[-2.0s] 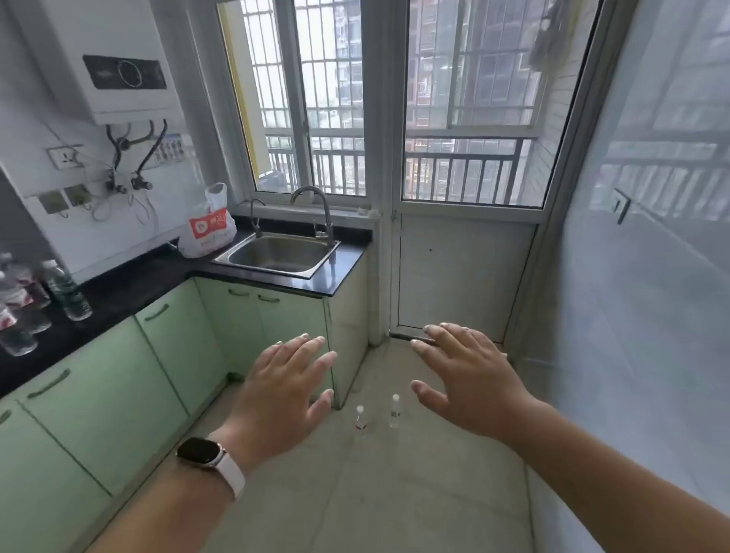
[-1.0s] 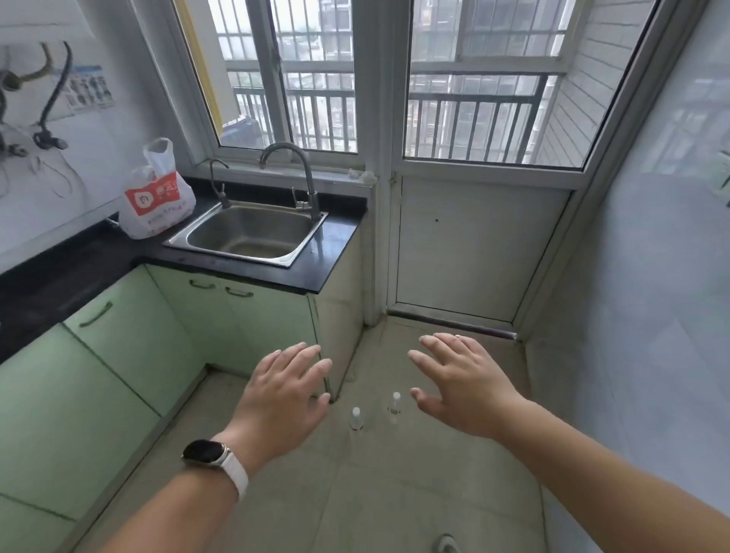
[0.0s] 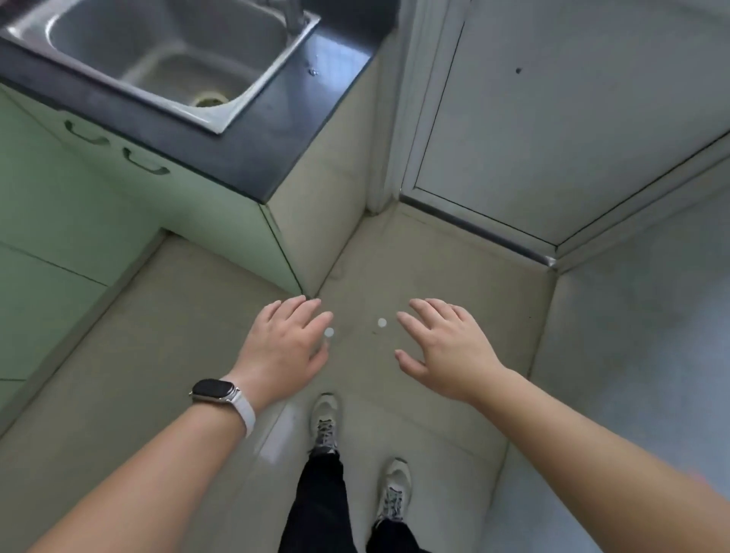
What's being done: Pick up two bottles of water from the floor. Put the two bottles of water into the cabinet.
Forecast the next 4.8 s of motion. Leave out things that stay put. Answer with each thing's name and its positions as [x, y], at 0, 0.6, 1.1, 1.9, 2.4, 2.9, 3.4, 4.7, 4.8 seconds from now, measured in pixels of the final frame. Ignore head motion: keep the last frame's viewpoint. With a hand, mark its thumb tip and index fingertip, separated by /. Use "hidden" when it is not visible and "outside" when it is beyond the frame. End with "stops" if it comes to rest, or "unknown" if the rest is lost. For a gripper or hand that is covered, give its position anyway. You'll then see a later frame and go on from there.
clear water bottle with red label and white cap: [331, 336] [331, 336] [331, 336] [332, 332] [331, 308] [330, 315] [316, 421] hidden hidden
clear water bottle with red label and white cap: [380, 326] [380, 326] [380, 326] [382, 327] [388, 312] [408, 312] [492, 382] hidden hidden
left hand: [319, 346]/[318, 328] [331, 336]/[326, 323] [337, 344]/[323, 325] [341, 339]/[330, 325] [345, 320]/[328, 294] [349, 336]/[327, 287] [355, 440]/[297, 375] unknown
right hand: [399, 352]/[407, 323] [380, 329]/[387, 311] [373, 332]/[390, 313] [374, 333]/[385, 320] [380, 317]/[393, 297] [393, 327]/[414, 290] [469, 435]/[519, 354] unknown

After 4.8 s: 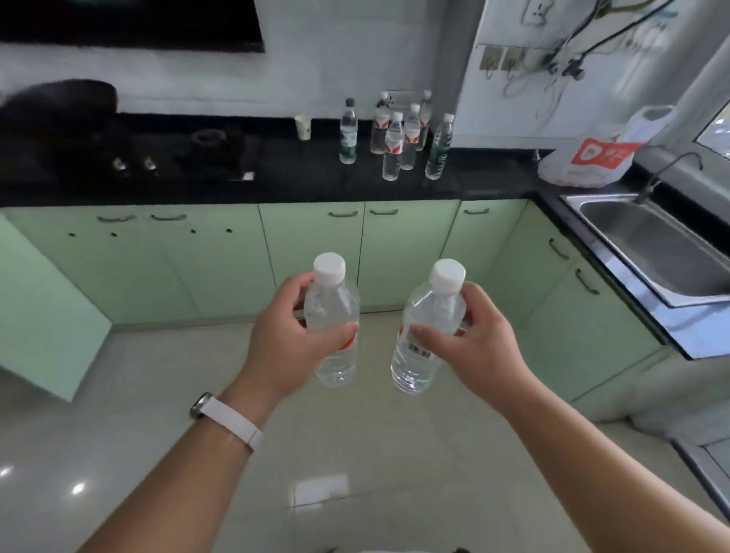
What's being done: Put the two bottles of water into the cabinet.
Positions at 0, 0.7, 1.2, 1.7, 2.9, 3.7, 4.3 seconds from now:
clear water bottle with red label and white cap: [332, 322] [185, 290] [132, 264] outside outside outside outside
clear water bottle with red label and white cap: [427, 327] [267, 267] [202, 221] [45, 244] outside outside outside
left hand: [357, 330]/[330, 283] [210, 290]/[168, 263] [153, 267]/[104, 242] outside outside outside outside
right hand: [414, 333]/[434, 299] [253, 271]/[264, 243] [190, 231]/[190, 200] [29, 256]/[25, 225] outside outside outside

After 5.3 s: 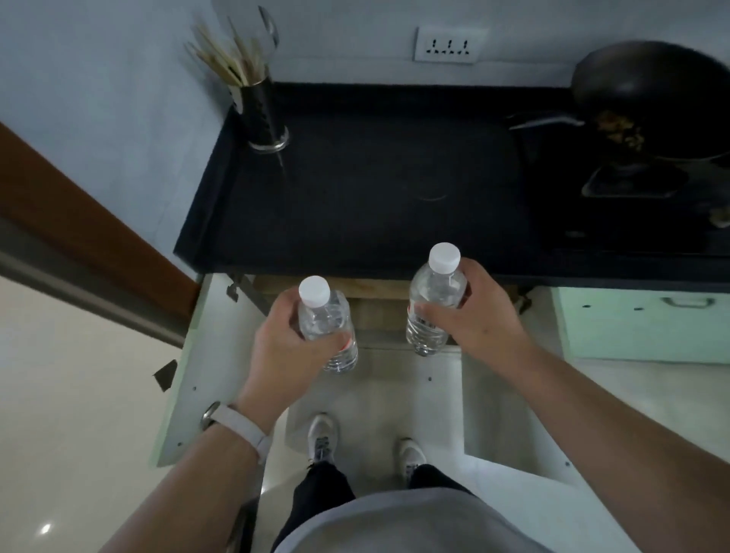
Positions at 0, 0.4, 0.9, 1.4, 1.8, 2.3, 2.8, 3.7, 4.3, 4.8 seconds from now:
clear water bottle with red label and white cap: [328, 325] [288, 288] [338, 325] [348, 334] [338, 309] [345, 287] [349, 280] [353, 253] [351, 271] [351, 271]
clear water bottle with red label and white cap: [433, 300] [371, 285] [402, 330] [393, 337] [391, 314] [383, 289] [386, 282] [386, 256] [380, 272] [380, 272]
left hand: [347, 338]/[317, 295] [325, 315]/[308, 272] [356, 342]/[342, 311] [358, 333]/[346, 308] [348, 299]/[338, 277] [356, 277]/[340, 254] [357, 286]/[341, 264] [357, 260]/[346, 241] [352, 291]/[349, 271] [356, 322]/[359, 302]
right hand: [417, 306]/[438, 274] [379, 300]/[408, 271] [399, 336]/[423, 313] [392, 331]/[409, 314] [393, 301]/[407, 287] [378, 275]/[394, 259] [381, 293]/[395, 277] [380, 262]/[394, 243] [389, 290]/[401, 269] [395, 319]/[404, 301]

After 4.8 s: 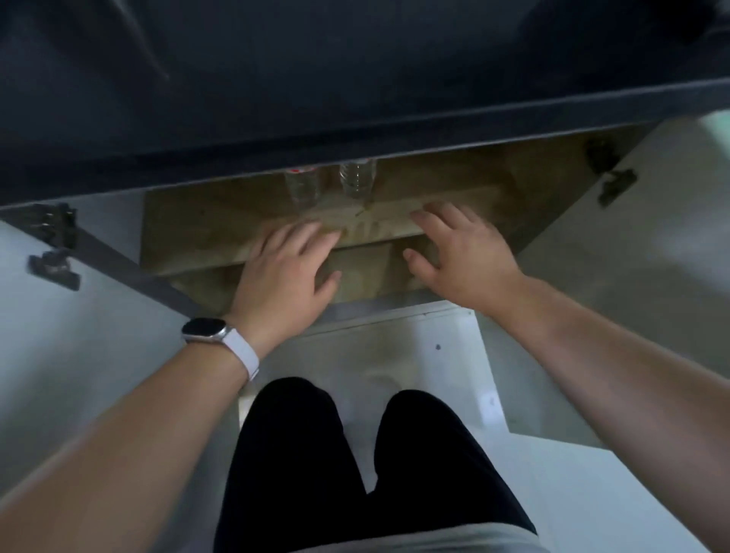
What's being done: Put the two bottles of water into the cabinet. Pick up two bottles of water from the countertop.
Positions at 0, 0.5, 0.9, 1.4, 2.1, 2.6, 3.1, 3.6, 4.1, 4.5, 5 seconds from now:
left hand: [334, 273]/[332, 236] [572, 267]/[470, 168] unknown
right hand: [408, 250]/[415, 217] outside/[699, 127] unknown

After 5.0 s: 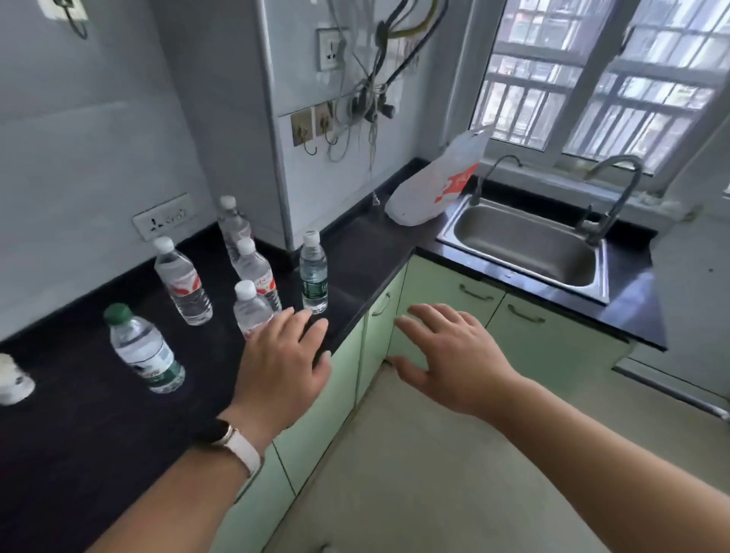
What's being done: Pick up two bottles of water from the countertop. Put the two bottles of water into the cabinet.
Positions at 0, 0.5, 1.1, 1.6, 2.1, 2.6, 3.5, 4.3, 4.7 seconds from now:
clear water bottle with red label and white cap: [254, 314] [254, 314] [254, 314] [258, 323] [252, 316] [268, 325] outside hidden hidden
water bottle with dark green label and white-green cap: [314, 274] [314, 274] [314, 274] [311, 273] [308, 273] [287, 272] [363, 536] outside hidden
left hand: [319, 355]/[314, 329] [253, 303]/[240, 284] [264, 302]/[238, 296] [279, 313]/[240, 300] [274, 307]/[236, 295] [290, 299]/[246, 312] outside unknown
right hand: [395, 359]/[401, 326] [323, 285]/[326, 263] [311, 259]/[305, 236] [310, 278]/[305, 255] [305, 278]/[302, 256] [297, 275]/[274, 257] outside unknown

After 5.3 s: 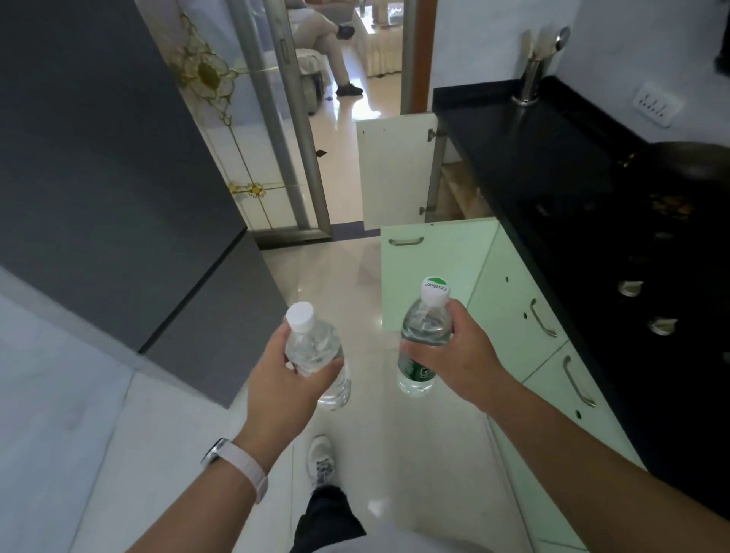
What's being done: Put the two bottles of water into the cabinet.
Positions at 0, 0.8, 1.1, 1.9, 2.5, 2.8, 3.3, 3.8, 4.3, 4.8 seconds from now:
clear water bottle with red label and white cap: [318, 357] [255, 208] [269, 182] [345, 115] [375, 99] [387, 105] [411, 126] [427, 183] [447, 180] [473, 182]
water bottle with dark green label and white-green cap: [424, 337] [304, 190] [322, 174] [383, 114] [398, 95] [406, 105] [430, 144] [441, 192] [460, 196] [482, 197]
left hand: [339, 366]/[311, 328] [265, 212]/[252, 193] [280, 186]/[267, 168] [351, 119]/[348, 107] [377, 100]/[384, 92] [387, 109]/[395, 99] [411, 132]/[418, 123] [427, 188]/[434, 179] [447, 184]/[456, 171] [475, 184]/[483, 172]
right hand: [401, 347]/[420, 316] [289, 195]/[309, 175] [308, 177]/[327, 162] [372, 117]/[387, 107] [390, 96]/[406, 92] [399, 104]/[416, 101] [421, 140]/[439, 143] [433, 190]/[448, 189] [455, 193]/[469, 191] [478, 192]/[493, 192]

